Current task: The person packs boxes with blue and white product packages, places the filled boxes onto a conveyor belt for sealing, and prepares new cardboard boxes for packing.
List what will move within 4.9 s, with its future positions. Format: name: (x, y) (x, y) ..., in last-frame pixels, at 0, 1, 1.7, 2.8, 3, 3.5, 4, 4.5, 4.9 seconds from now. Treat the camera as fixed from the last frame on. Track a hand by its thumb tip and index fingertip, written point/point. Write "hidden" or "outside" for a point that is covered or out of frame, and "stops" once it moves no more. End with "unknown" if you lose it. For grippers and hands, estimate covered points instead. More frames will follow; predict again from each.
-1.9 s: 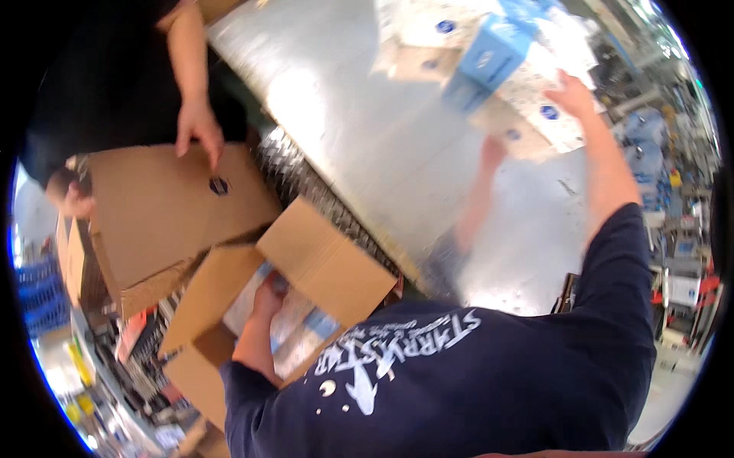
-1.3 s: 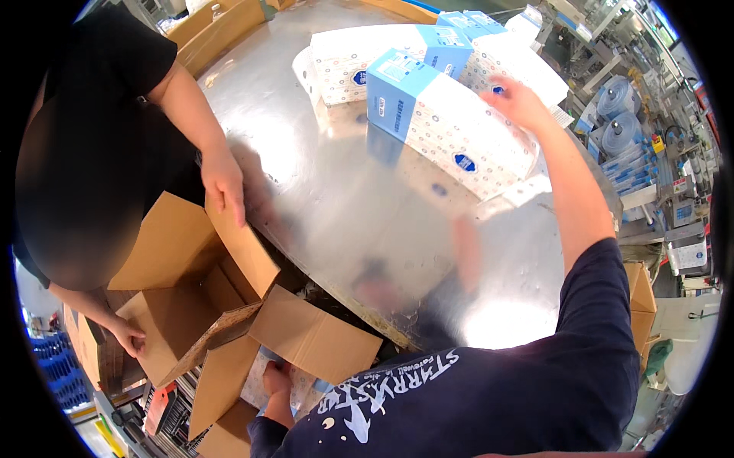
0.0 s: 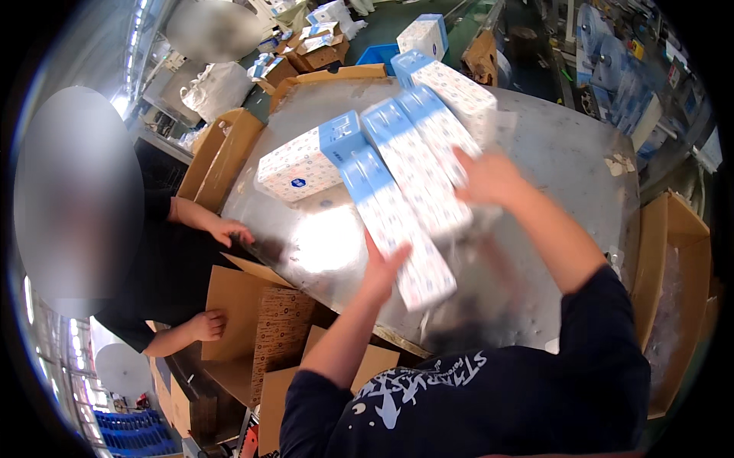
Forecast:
brown and navy cardboard box: (321, 384) (321, 384) (321, 384) outside outside (270, 447) outside outside outside
bunch of blue and white packages: (413, 177) outside outside outside outside hidden hidden hidden hidden
left hand: (407, 247)/(379, 225) outside (326, 439)/(310, 429) (347, 453)/(312, 452) outside (258, 442)/(247, 441) outside outside outside
right hand: (461, 195)/(461, 149) (406, 442)/(394, 434) (377, 430)/(351, 414) (277, 411)/(273, 403) (316, 415)/(317, 409) (291, 409)/(293, 392) (252, 438)/(249, 425) (325, 447)/(329, 443) (367, 400)/(367, 394)

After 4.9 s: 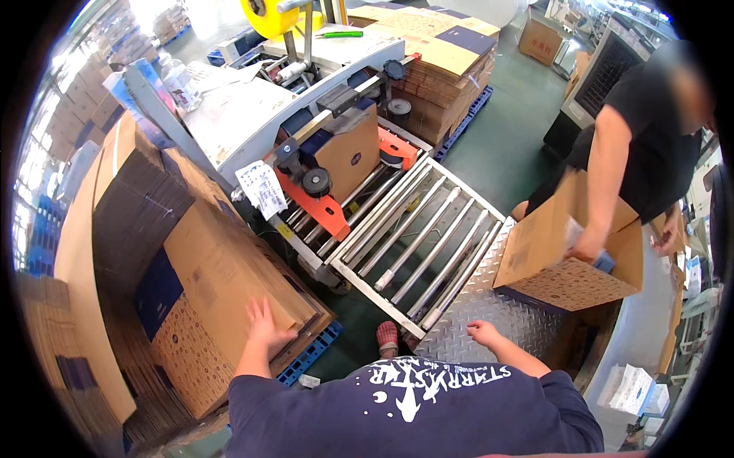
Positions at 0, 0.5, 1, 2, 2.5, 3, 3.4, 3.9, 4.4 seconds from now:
brown and navy cardboard box: (212, 303) (224, 310) (259, 370) (554, 332) (529, 321) (546, 331) (538, 339) (493, 305) (533, 335)
left hand: (294, 337)/(264, 298) (303, 364)/(303, 346) outside (529, 252)/(515, 197) (512, 365)/(501, 339) (512, 361)/(530, 302) (478, 324)/(485, 304) (441, 311)/(446, 264) (468, 341)/(480, 311)
right hand: (467, 331)/(468, 326) (481, 382)/(482, 373) (538, 379)/(536, 370) (591, 388)/(601, 362) (568, 363)/(578, 336) (640, 298)/(653, 276) (593, 354)/(603, 335) (595, 350)/(577, 335) (603, 373)/(613, 344)

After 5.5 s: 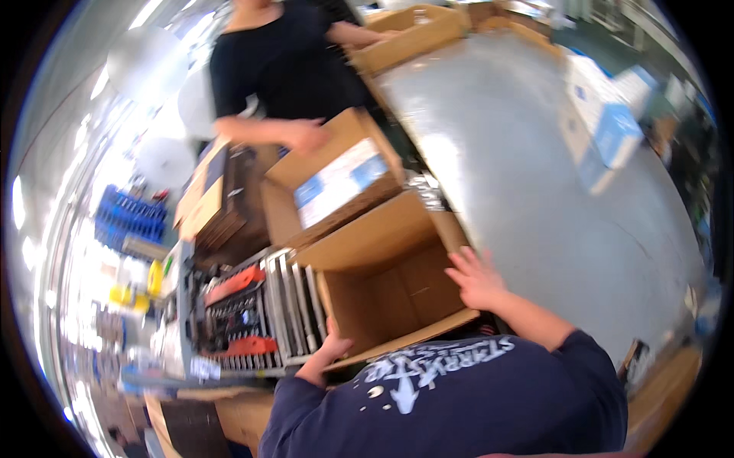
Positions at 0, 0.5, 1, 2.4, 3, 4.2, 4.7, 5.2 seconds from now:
brown and navy cardboard box: (390, 281) (407, 269) (393, 283) (383, 287) (420, 298) stops
bunch of blue and white packages: (602, 109) (602, 109) (602, 109) (545, 142) (537, 142) (510, 223) (232, 297) (345, 313)
left hand: (351, 339)/(333, 312) (363, 335)/(355, 304) (344, 347)/(353, 331) (329, 355)/(328, 354) (486, 227)/(485, 197) (459, 289)/(472, 252) (199, 299)/(204, 254) (320, 302)/(318, 287)
right hand: (463, 290)/(451, 270) (480, 279)/(473, 267) (535, 190)/(545, 162) (560, 98)/(569, 92) (575, 141)/(584, 119) (566, 287)/(571, 246) (414, 358)/(403, 325) (362, 381)/(349, 371)

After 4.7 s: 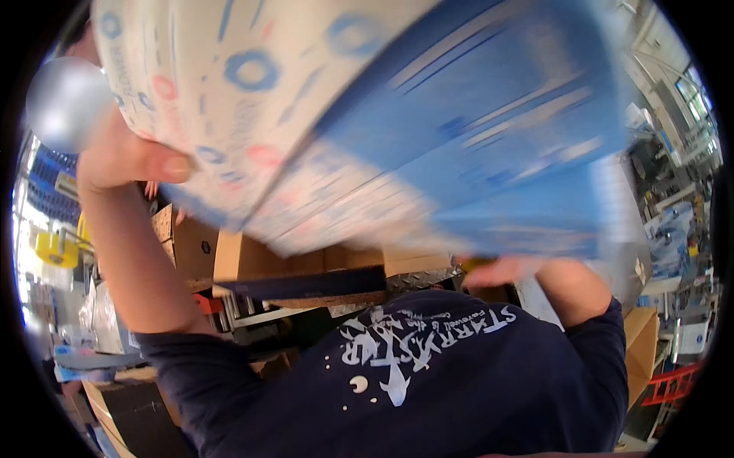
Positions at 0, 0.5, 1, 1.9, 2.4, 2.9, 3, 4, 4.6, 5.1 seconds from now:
bunch of blue and white packages: (356, 137) (324, 255) (415, 235) (398, 218) (411, 212) (406, 239) (412, 243) (473, 188) stops
bunch of blue and white packages: hidden (569, 118) (569, 118) (569, 118) (569, 118) (569, 118) (569, 118) (577, 125) (564, 125) (544, 116)
left hand: (195, 189)/(214, 117) (286, 246)/(282, 229) (379, 272)/(394, 233) (381, 227)/(400, 193) (390, 220)/(429, 197) (375, 234)/(399, 215) (378, 239)/(396, 216) (542, 152)/(564, 138) (533, 105)/(538, 93) (554, 124)/(551, 104)
right hand: (473, 277)/(451, 243) (369, 331)/(345, 322) (467, 292)/(443, 284) (441, 275)/(438, 260) (414, 248)/(404, 238) (433, 261)/(415, 244) (502, 189)/(495, 166) (610, 135)/(612, 133) (603, 141)/(597, 139) (591, 124)/(604, 119)

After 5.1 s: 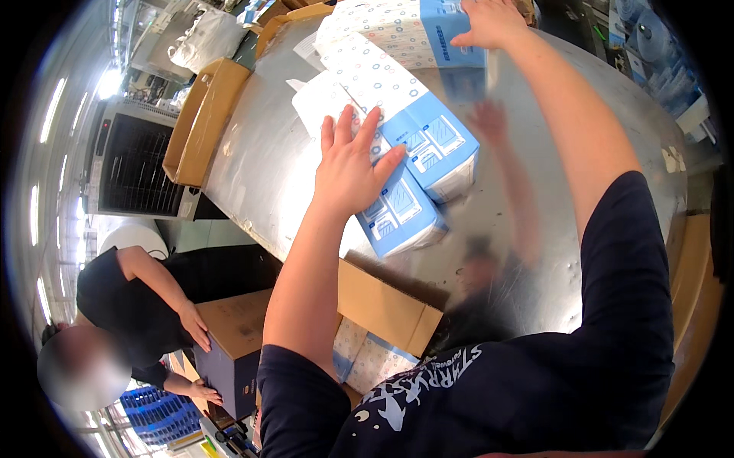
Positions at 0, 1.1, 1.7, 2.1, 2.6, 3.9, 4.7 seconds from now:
brown and navy cardboard box: (373, 338) (373, 338) (373, 338) (373, 338) (373, 338) (350, 397) (344, 402)
bunch of blue and white packages: (390, 132) (523, 260) (321, 441) (359, 387) (352, 397) stops
left hand: (400, 152)/(374, 114) (471, 321)/(449, 266) outside/(199, 424) (324, 397)/(293, 375) (324, 390)/(313, 363) (338, 404)/(336, 401) (307, 430)/(294, 429)
right hand: (463, 44)/(471, 10) (589, 235)/(572, 223) outside/(430, 440) (490, 393)/(484, 356) (648, 283)/(655, 269) (406, 390)/(399, 367) (386, 394)/(368, 377)

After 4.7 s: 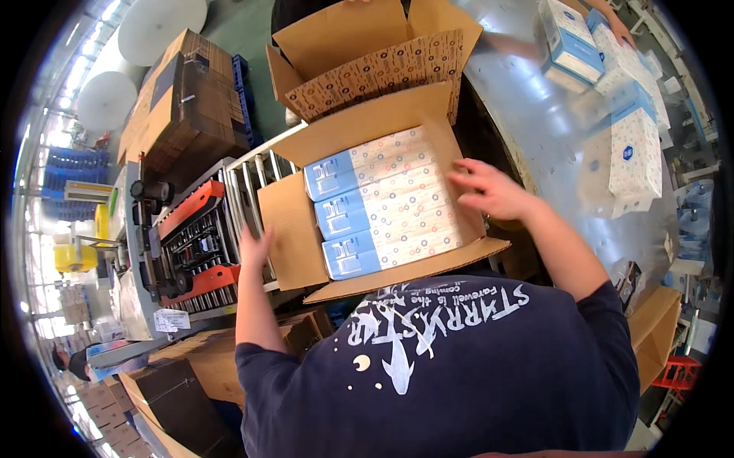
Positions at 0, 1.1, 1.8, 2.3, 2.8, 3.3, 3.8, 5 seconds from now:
brown and navy cardboard box: (373, 200) (329, 187) (175, 224) (164, 263) (164, 263) (164, 263) hidden hidden
brown and navy cardboard box: (212, 378) (212, 378) (212, 378) (212, 378) (219, 413) outside outside (201, 236)
left hand: (271, 221)/(252, 212) (310, 170)/(309, 162) (198, 216)/(182, 213) (249, 319)/(225, 315) (294, 365)/(274, 361) (270, 391)/(257, 374) (423, 306)/(424, 291) (193, 179)/(198, 175)
right hand: (468, 201)/(457, 176) (424, 150)/(436, 135) (221, 179)/(229, 160) (230, 218)/(236, 215) (350, 229)/(350, 223) (352, 237)/(346, 233) (398, 299)/(350, 285) (369, 193)/(340, 178)

